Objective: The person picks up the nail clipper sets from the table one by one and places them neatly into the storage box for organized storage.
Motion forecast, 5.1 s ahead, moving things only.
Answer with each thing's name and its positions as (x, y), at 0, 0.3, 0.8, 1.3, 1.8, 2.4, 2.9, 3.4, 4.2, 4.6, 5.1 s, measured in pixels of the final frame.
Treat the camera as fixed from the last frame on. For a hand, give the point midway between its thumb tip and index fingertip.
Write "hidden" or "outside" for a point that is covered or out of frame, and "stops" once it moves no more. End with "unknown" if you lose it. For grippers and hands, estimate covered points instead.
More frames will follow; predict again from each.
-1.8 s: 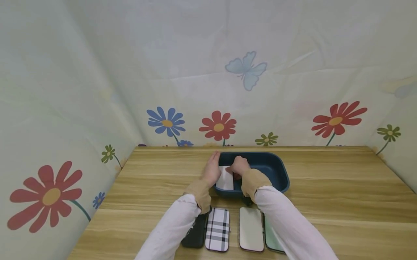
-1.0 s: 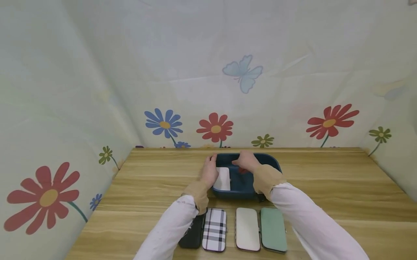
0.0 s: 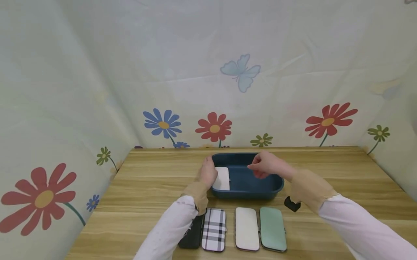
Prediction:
right hand: (252, 168) (255, 176) (262, 190) (274, 202) (277, 208) (282, 213) (281, 218) (277, 218) (274, 217) stops

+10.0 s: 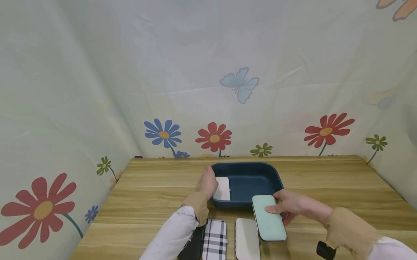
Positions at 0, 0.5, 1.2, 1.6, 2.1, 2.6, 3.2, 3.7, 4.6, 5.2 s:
mint green nail clipper case: (268, 217) (266, 207) (255, 187) (249, 180) (246, 177) (245, 176) (243, 178) (244, 181) (241, 184) (240, 185)
right hand: (269, 206) (267, 197) (258, 180) (254, 174) (251, 172) (250, 171) (248, 172) (249, 174) (246, 179) (245, 180)

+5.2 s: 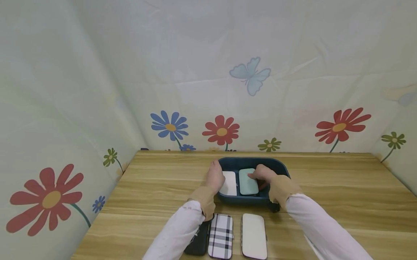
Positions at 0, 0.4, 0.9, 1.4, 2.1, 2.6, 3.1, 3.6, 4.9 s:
right hand: (253, 176) (253, 176) (254, 177) (255, 177) (253, 174) (248, 179) (247, 186) (248, 187) (249, 210)

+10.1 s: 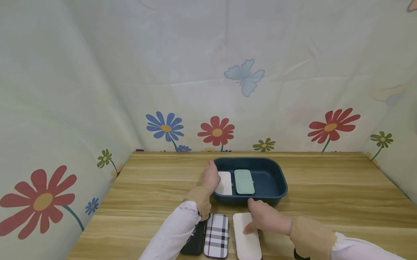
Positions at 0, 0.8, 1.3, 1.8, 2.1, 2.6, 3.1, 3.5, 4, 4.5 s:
cream nail clipper case: (247, 237) (245, 235) (245, 234) (243, 229) (243, 226) (242, 218) (244, 212) (245, 206) (247, 199) (251, 193)
right hand: (249, 217) (245, 217) (244, 221) (242, 216) (242, 213) (241, 206) (241, 200) (244, 194) (246, 188) (251, 184)

